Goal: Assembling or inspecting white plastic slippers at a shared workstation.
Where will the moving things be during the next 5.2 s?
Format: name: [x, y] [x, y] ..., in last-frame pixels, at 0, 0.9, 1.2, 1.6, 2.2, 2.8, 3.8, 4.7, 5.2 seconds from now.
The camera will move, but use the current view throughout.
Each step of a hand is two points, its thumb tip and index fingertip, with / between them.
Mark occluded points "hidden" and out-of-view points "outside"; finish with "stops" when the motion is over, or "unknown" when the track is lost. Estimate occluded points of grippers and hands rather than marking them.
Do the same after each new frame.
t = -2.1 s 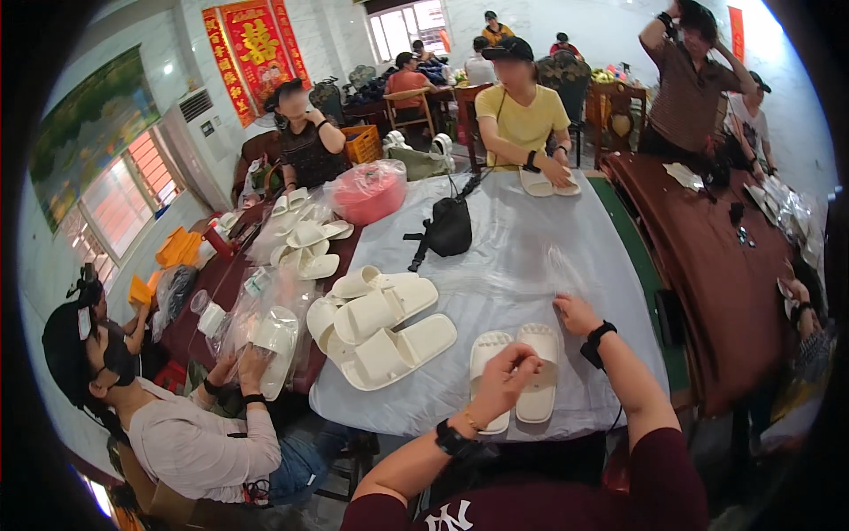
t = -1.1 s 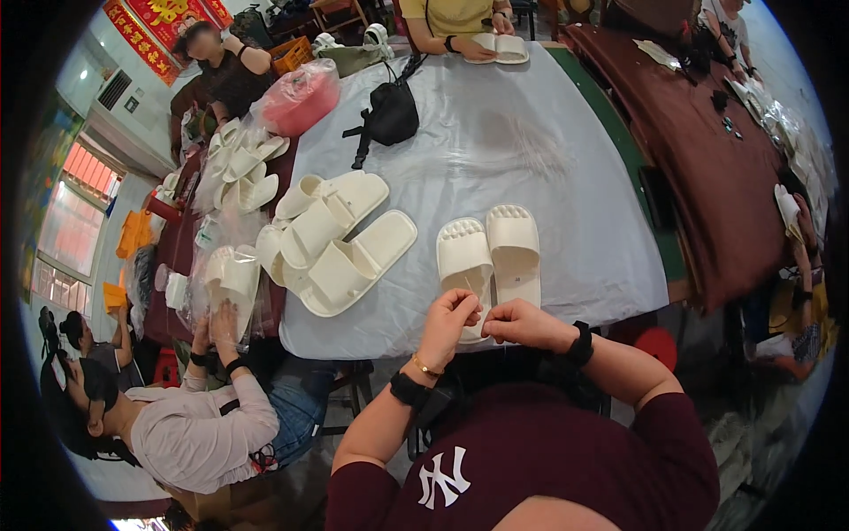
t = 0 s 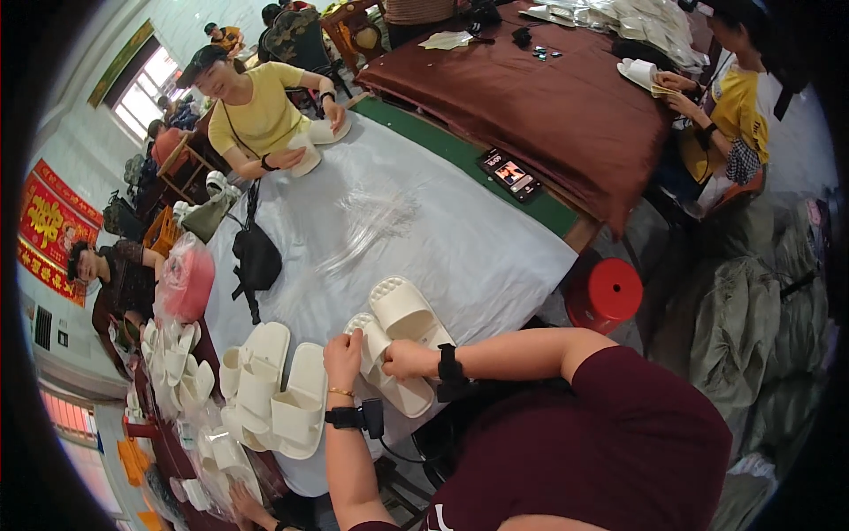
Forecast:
thin clear plastic tie: [370, 348] hidden hidden hidden hidden hidden hidden [395, 353] [405, 332]
left hand: [358, 333]/[353, 345] [360, 337]/[362, 348] [362, 338]/[366, 348] [361, 348]/[365, 353] [366, 358]/[367, 354] [367, 352]/[370, 348] [359, 345]/[364, 344] [357, 339]/[360, 339] [349, 328]/[348, 329]
right hand: [386, 367]/[392, 369] [381, 366]/[382, 366] [380, 370]/[382, 374] [378, 372]/[380, 375] [380, 369]/[380, 372] [384, 373]/[383, 376] [387, 381]/[383, 374] [438, 372]/[427, 365] [473, 327]/[473, 325]

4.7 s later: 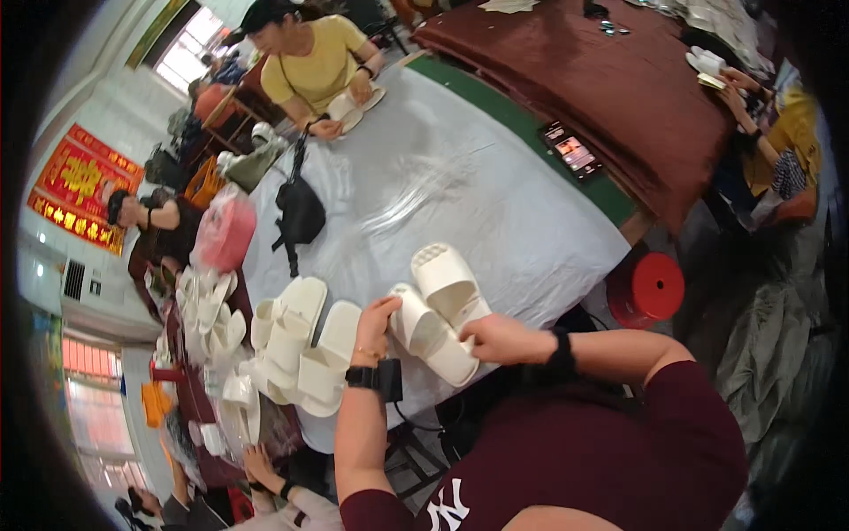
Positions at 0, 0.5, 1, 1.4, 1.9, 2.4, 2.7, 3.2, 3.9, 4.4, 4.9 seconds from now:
white plastic slipper: [452, 291] [452, 291] [452, 291] [453, 294] [457, 296] [449, 316] stops
thin clear plastic tie: [431, 323] [445, 303] [424, 320] [437, 294] [449, 270] [427, 260] [414, 265] stops
left hand: [394, 304]/[398, 303] [387, 291]/[387, 293] [368, 285]/[371, 286] [423, 254]/[419, 253] [445, 248]/[442, 247] [419, 257]/[417, 256] [410, 267]/[412, 263] [408, 270]/[410, 265] [414, 271]/[416, 267] stops
right hand: [472, 348]/[462, 339] [515, 308]/[515, 307] [481, 344]/[480, 342] [456, 311]/[456, 307] [463, 302]/[461, 301] [435, 265]/[427, 247] [419, 270]/[415, 263] [421, 266]/[418, 264] stops

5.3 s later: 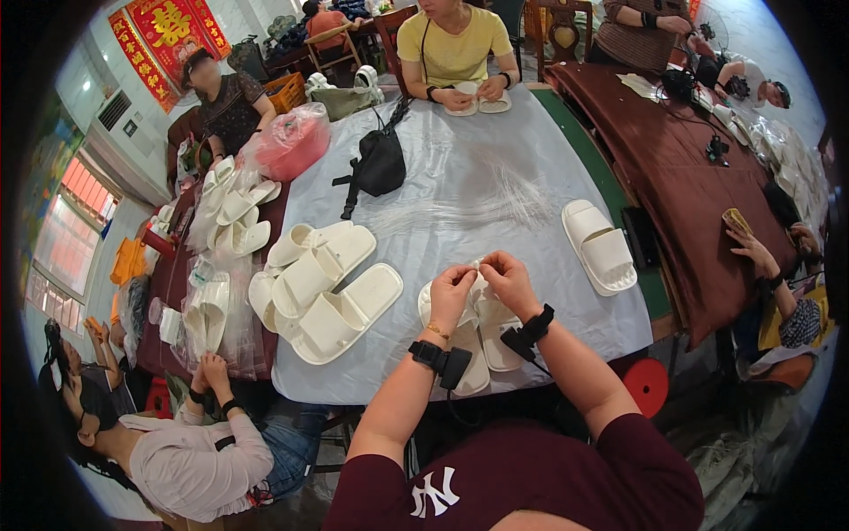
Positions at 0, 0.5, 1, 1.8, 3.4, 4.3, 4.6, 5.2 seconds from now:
white plastic slipper: [466, 345] [466, 345] [466, 345] hidden [315, 303] [284, 241] stops
white plastic slipper: [496, 325] [496, 325] [496, 325] [496, 325] [348, 264] [312, 272] stops
white plastic slipper: [588, 227] [588, 227] [588, 227] [588, 227] [588, 227] [590, 231] [590, 228] [567, 245]
white plastic slipper: [604, 254] [604, 254] [604, 254] [604, 254] [604, 254] [599, 261] [593, 262] [571, 282]
thin clear plastic tie: [478, 265] [479, 266] [479, 266] [479, 267] [299, 228] hidden hidden hidden
left hand: [472, 273]/[474, 271] [473, 274]/[475, 271] [474, 274]/[476, 271] [476, 273]/[477, 272] [295, 216]/[300, 216] [346, 299]/[345, 273] [370, 301]/[358, 273] [469, 323]/[461, 296]
right hand: [484, 266]/[482, 267] [489, 262]/[484, 265] [486, 264]/[482, 268] [484, 269]/[485, 267] [624, 248]/[626, 235] [597, 269]/[616, 224] [603, 257]/[619, 230] [592, 284]/[585, 261]

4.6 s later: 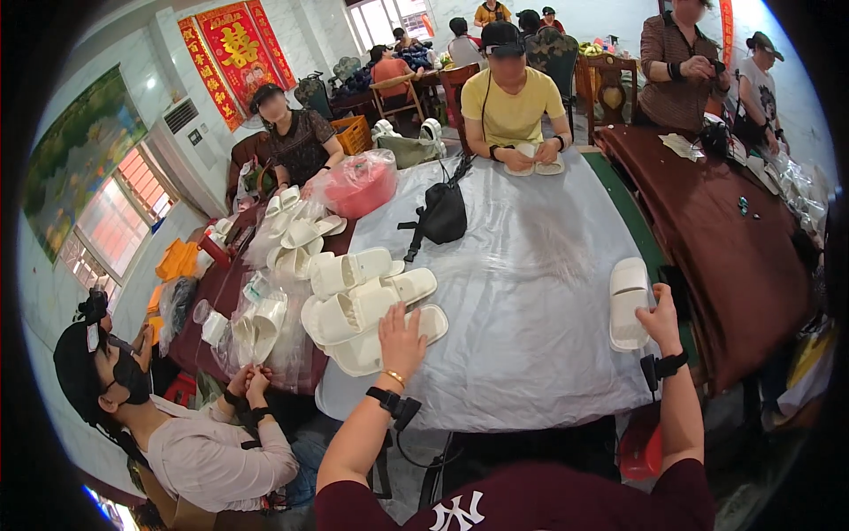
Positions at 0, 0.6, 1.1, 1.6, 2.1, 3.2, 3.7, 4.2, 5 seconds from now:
white plastic slipper: [629, 284] [608, 299] [517, 358] [516, 356] [511, 360] [486, 373] [506, 379] [502, 370] [503, 371]
white plastic slipper: [630, 316] [609, 333] [552, 375] [548, 369] [541, 367] [573, 370] [549, 368] stops
left hand: [423, 338]/[416, 310] [513, 365]/[509, 340] [494, 346]/[507, 347] [489, 347]/[500, 348] [488, 358]/[498, 358] [448, 352]/[458, 355] [507, 335]/[491, 321] [502, 363]/[488, 342] [507, 305]/[506, 294]
right hand: [639, 311]/[655, 286] [627, 335]/[623, 315] [576, 366]/[572, 345] [555, 369]/[571, 346] [557, 372]/[582, 340] [587, 359]/[601, 326] [557, 366]/[564, 327] [559, 335]/[566, 318] [535, 287]/[534, 286]

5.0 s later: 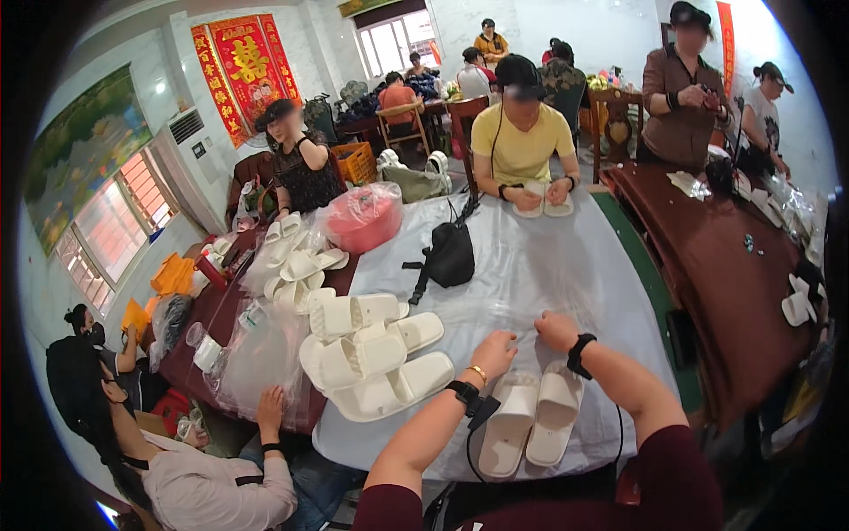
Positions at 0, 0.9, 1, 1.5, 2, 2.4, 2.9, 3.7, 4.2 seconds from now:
thin clear plastic tie: [525, 332] [532, 325] [535, 323] [533, 322] [504, 323] [534, 407] [541, 451] [533, 466] [533, 398]
left hand: [515, 350]/[514, 338] [524, 334]/[522, 335] [524, 333]/[523, 334] [504, 333]/[507, 332] [453, 345]/[452, 344] [519, 424]/[524, 418] [514, 454]/[519, 448] [506, 473]/[512, 470] [487, 404]/[490, 392]
right hand: [542, 331]/[541, 329] [542, 331]/[543, 331] [545, 330]/[545, 330] [551, 327]/[551, 326] [563, 310]/[560, 301] [544, 414]/[540, 404] [558, 461]/[561, 457] [550, 467]/[557, 466] [577, 412]/[575, 405]

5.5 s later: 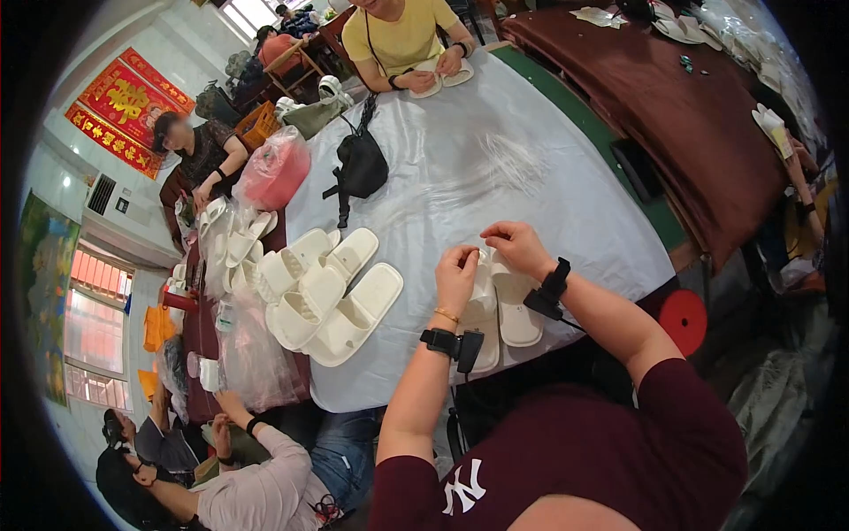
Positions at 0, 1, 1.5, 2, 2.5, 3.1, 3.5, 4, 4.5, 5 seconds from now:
white plastic slipper: [478, 319] [478, 319] [478, 319] [478, 319] [478, 319] [478, 319] [478, 319] [431, 330] [271, 276] [299, 269]
white plastic slipper: [516, 297] [516, 297] [516, 297] [516, 297] [516, 297] [516, 297] [516, 297] [465, 300] [286, 227] [351, 270]
thin clear plastic tie: [480, 244] [480, 245] [481, 247] [485, 247] [486, 247] [483, 255] [479, 252] [402, 277] [234, 241] hidden
left hand: [475, 252]/[474, 250] [477, 253]/[477, 250] [477, 255]/[477, 251] [481, 254]/[480, 251] [481, 255]/[480, 253] [480, 257]/[478, 255] [478, 255]/[476, 254] [386, 260]/[389, 261] [203, 247]/[208, 246] [428, 283]/[423, 274]
right hand: [489, 240]/[485, 235] [489, 241]/[483, 238] [490, 244]/[485, 243] [495, 243]/[488, 242] [493, 244]/[489, 242] [488, 254]/[486, 251] [485, 247]/[485, 245] [541, 223]/[535, 222] [538, 230]/[531, 229] [538, 202]/[532, 201]

